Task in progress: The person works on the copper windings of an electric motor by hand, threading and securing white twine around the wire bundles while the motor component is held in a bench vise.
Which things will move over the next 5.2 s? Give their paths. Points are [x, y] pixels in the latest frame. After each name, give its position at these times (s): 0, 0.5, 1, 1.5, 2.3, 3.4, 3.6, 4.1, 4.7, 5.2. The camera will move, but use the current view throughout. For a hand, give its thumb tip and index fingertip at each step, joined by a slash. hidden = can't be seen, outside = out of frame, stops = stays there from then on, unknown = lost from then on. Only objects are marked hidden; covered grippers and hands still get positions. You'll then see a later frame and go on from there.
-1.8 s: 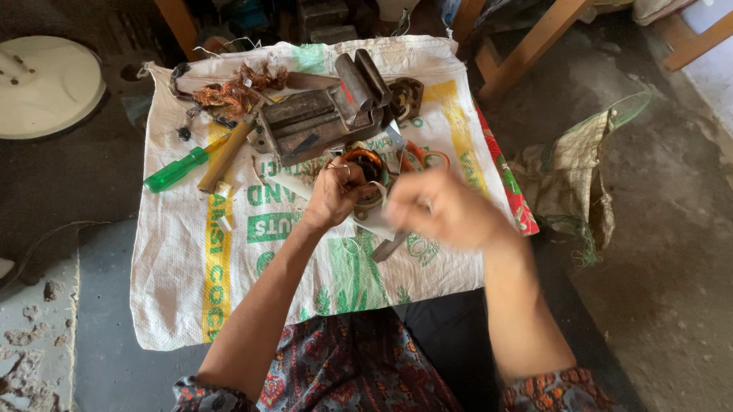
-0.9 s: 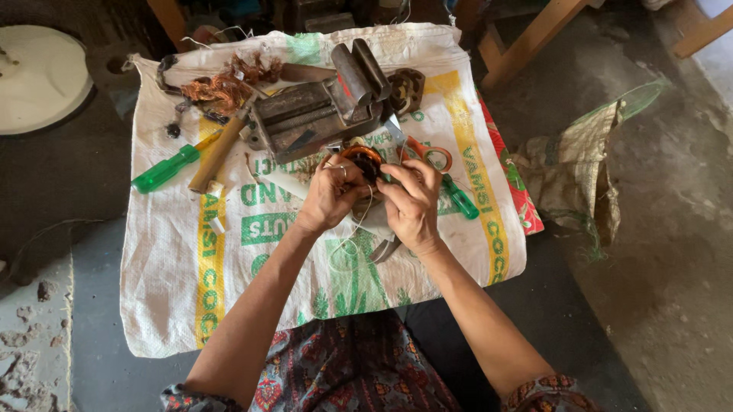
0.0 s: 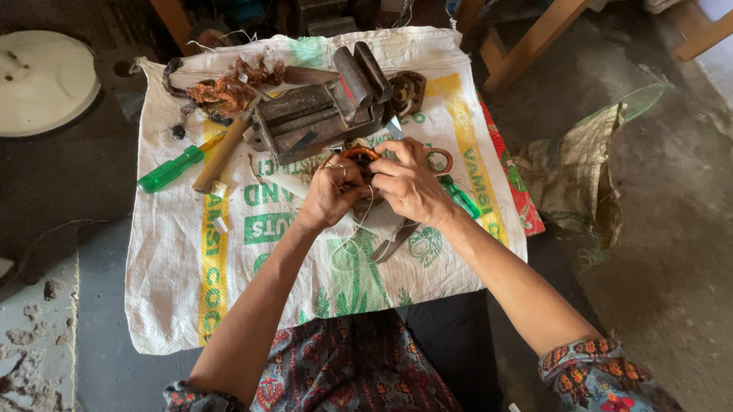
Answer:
white twine: [366, 211] [367, 212] [365, 212] [365, 210] [363, 209] [363, 209] [368, 208] [394, 186] [406, 179] [400, 178]
right hand: [385, 190]/[377, 186] [378, 193]/[391, 151] [387, 191]/[384, 165] [394, 157]/[389, 143] [379, 161]/[380, 142] [412, 158]/[409, 141] [417, 191]/[417, 175] [426, 191]/[438, 173] [441, 132]/[455, 126] [423, 141]/[403, 128]

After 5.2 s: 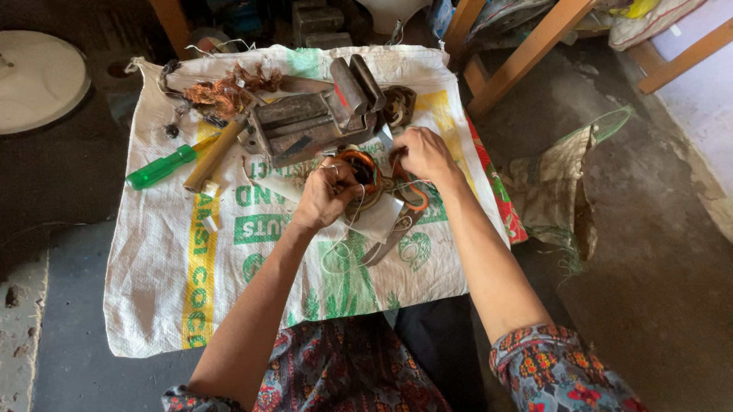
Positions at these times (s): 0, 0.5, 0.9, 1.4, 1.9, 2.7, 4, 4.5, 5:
white twine: [392, 189] [418, 175] [445, 215] [443, 273] [397, 264] [371, 248] stops
right hand: [413, 156]/[395, 144] [447, 128]/[447, 124] [501, 152]/[503, 147] [568, 329]/[569, 308] [455, 226]/[441, 218] [416, 193]/[416, 189] [420, 221]/[426, 211] [413, 216]/[421, 207] [394, 220]/[399, 216]

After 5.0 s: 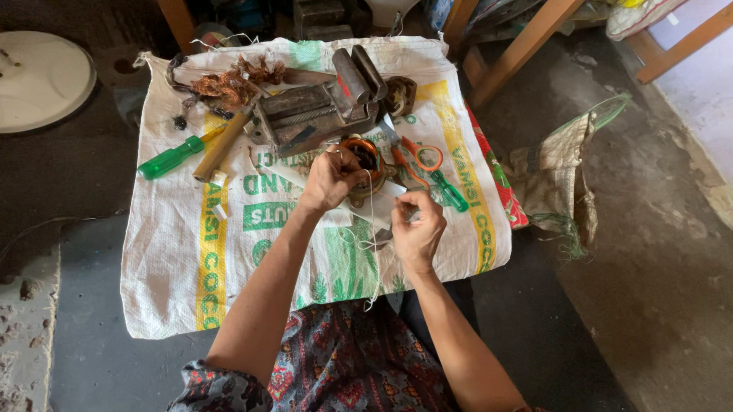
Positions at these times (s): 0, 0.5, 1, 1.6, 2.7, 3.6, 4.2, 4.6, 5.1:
white twine: [373, 235] [372, 230] [370, 220] [372, 221] [373, 227] [382, 176] [374, 235] [392, 162] [391, 191]
right hand: [398, 203]/[403, 198] [376, 197]/[382, 196] [382, 153]/[357, 146] [379, 155]/[359, 150] [384, 203]/[387, 201] [358, 212]/[382, 178] [373, 193]/[377, 184] [440, 161]/[456, 139] [441, 122]/[438, 117]

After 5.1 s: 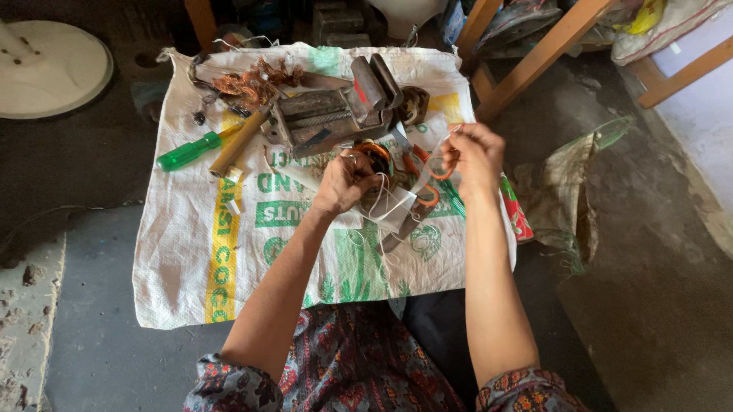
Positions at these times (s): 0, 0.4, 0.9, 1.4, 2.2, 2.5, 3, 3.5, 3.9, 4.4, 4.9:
white twine: [401, 197] [396, 176] [379, 197] [386, 191] [383, 211] [386, 223] [408, 159] [389, 191] [388, 182] [429, 156] [384, 178]
right hand: [453, 133]/[451, 128] [453, 139]/[455, 129] [390, 190]/[386, 176] [415, 175]/[424, 172] [404, 246]/[408, 240] [448, 235]/[448, 229] [495, 106]/[495, 101] [406, 187]/[406, 169] [400, 182]/[404, 176] [534, 118]/[534, 122] [403, 176]/[400, 153]

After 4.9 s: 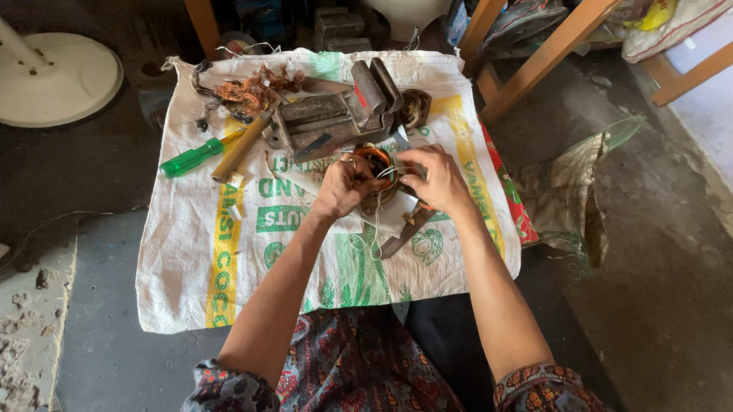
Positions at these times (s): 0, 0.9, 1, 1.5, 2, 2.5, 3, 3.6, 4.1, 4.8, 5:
white twine: [385, 181] [430, 158] [405, 170] [391, 182] [418, 176] [408, 170] [386, 178] [383, 173] [394, 185] [396, 191] [391, 197]
right hand: [405, 178]/[401, 156] [535, 129]/[536, 124] [493, 163]/[510, 132] [407, 182]/[408, 174] [483, 181]/[481, 177] [471, 158]/[482, 127] [397, 183]/[396, 160] [388, 161]/[384, 167] [410, 163]/[412, 174] [393, 198]/[395, 190] [387, 202]/[389, 197]

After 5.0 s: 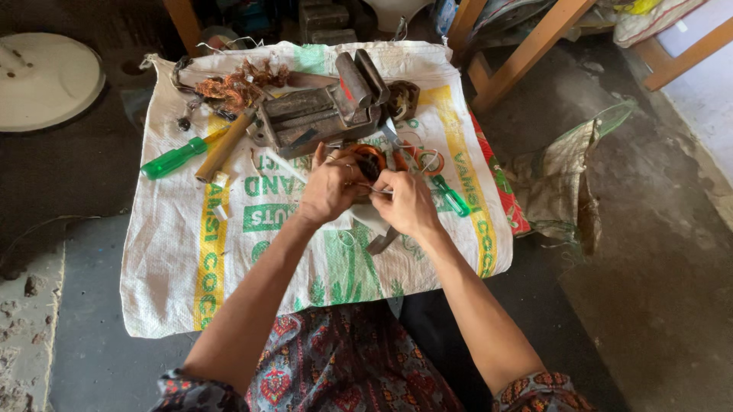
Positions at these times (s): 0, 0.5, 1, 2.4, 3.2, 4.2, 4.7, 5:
white twine: [377, 190] [366, 181] [366, 183] [368, 184] [375, 190] [370, 182] [374, 175] [421, 171]
left hand: [364, 191]/[365, 187] [361, 195]/[364, 181] [358, 192]/[363, 182] [361, 194]/[363, 178] [362, 193]/[360, 178] [362, 196]/[358, 187] [371, 188]/[365, 175] [358, 176]/[362, 174]
right hand: [373, 195]/[375, 190] [374, 175]/[375, 174] [376, 165]/[368, 162] [379, 168]/[379, 165] [384, 197]/[386, 202] [373, 171]/[382, 168] [374, 168]/[382, 164] [356, 179]/[363, 184]

